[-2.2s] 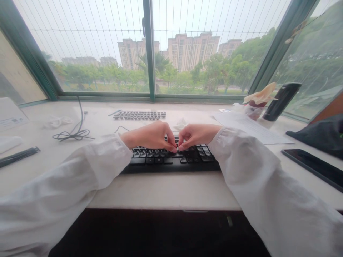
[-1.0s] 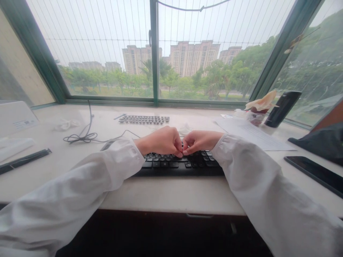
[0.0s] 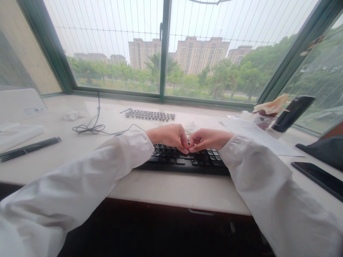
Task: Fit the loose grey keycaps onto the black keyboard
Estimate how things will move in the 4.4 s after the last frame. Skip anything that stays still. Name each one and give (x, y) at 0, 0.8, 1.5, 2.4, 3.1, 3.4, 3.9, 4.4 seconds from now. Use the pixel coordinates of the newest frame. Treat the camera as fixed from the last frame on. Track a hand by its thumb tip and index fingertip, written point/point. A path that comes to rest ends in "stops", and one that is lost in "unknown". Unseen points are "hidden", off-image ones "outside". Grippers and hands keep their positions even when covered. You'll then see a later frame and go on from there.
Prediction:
left hand: (188, 153)/(187, 150) (189, 153)/(186, 150) (189, 153)/(187, 150) (186, 154)/(177, 141) (177, 136)/(169, 132) (161, 126)/(160, 126) (163, 125)/(160, 123) (167, 120)/(165, 119)
right hand: (190, 152)/(193, 150) (189, 150)/(191, 150) (189, 151)/(191, 150) (189, 154)/(194, 150) (191, 135)/(195, 136) (196, 131)/(199, 132) stops

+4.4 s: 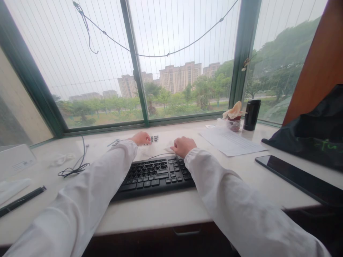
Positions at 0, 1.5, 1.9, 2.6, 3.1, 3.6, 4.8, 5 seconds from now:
grey keycap: hidden hidden (154, 157) (155, 161) (153, 167) (155, 171) stops
left hand: (151, 144)/(150, 142) (152, 142)/(151, 141) (154, 158)/(154, 156) (152, 161)/(156, 160) (152, 167)/(153, 169) (154, 171)/(156, 171) (154, 171)/(152, 173) (154, 171)/(153, 173)
right hand: (172, 147)/(176, 149) (171, 147)/(176, 149) (157, 161)/(159, 159) (157, 164)/(159, 159) (153, 168)/(158, 166) (154, 171)/(160, 170) stops

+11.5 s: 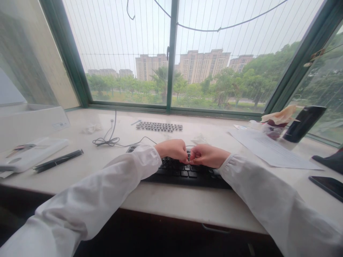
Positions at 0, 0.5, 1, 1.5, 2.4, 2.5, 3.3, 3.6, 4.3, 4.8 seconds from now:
white tissue: (199, 138) (199, 138) (199, 138) (199, 138) (204, 141) (204, 140) (196, 157) (198, 154) (192, 166) (205, 149)
left hand: (187, 163)/(182, 162) (174, 141)/(172, 142) (177, 139)/(172, 140) (182, 141)/(178, 141) unknown
right hand: (188, 165)/(193, 164) (205, 136)/(208, 134) (203, 142)/(203, 136) (201, 145)/(200, 144) (201, 140)/(201, 141) (200, 140)/(200, 141) (196, 163)/(196, 160) (195, 155)/(196, 155) (188, 170)/(189, 167) (196, 144)/(196, 149)

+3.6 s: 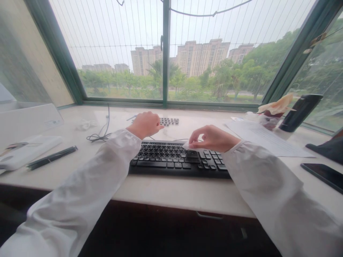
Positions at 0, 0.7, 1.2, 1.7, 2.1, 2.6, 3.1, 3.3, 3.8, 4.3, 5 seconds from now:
white tissue: (189, 146) (183, 158) (195, 140) (193, 138) (186, 142) (196, 134) (196, 132) (194, 131) (195, 132) (192, 135) (188, 136)
grey keycap: hidden hidden hidden hidden hidden hidden hidden hidden (177, 122) (185, 132) hidden
left hand: (165, 127)/(155, 130) (165, 129)/(156, 130) (166, 124)/(158, 130) (187, 135)/(183, 139) (184, 136)/(178, 141) (164, 125)/(161, 128) (166, 124)/(165, 123) (168, 125)/(167, 124) (179, 125)/(178, 123) (190, 137)/(187, 135) (188, 137)/(184, 134)
right hand: (188, 147)/(190, 147) (181, 162)/(183, 160) (189, 137)/(190, 141) (190, 128)/(187, 135) (185, 135)/(184, 142) (192, 130)/(194, 133) (193, 130)/(195, 132) (192, 130)/(194, 132) (192, 127)/(192, 129) (187, 132)/(187, 135) (183, 132)/(186, 138)

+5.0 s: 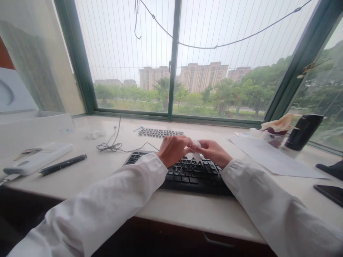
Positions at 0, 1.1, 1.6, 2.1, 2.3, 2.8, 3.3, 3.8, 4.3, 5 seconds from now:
white tissue: (196, 150) (198, 147) (201, 144) (205, 144) (203, 148) (200, 147) (200, 147) hidden hidden hidden
right hand: (191, 146)/(193, 152) (197, 143)/(193, 146) (199, 138)/(197, 137) (204, 137)/(205, 141) (203, 142)/(208, 141) (195, 144)/(196, 146) (192, 147)/(195, 148) (195, 144)/(194, 147) (194, 145)/(193, 148) (192, 148)/(192, 147)

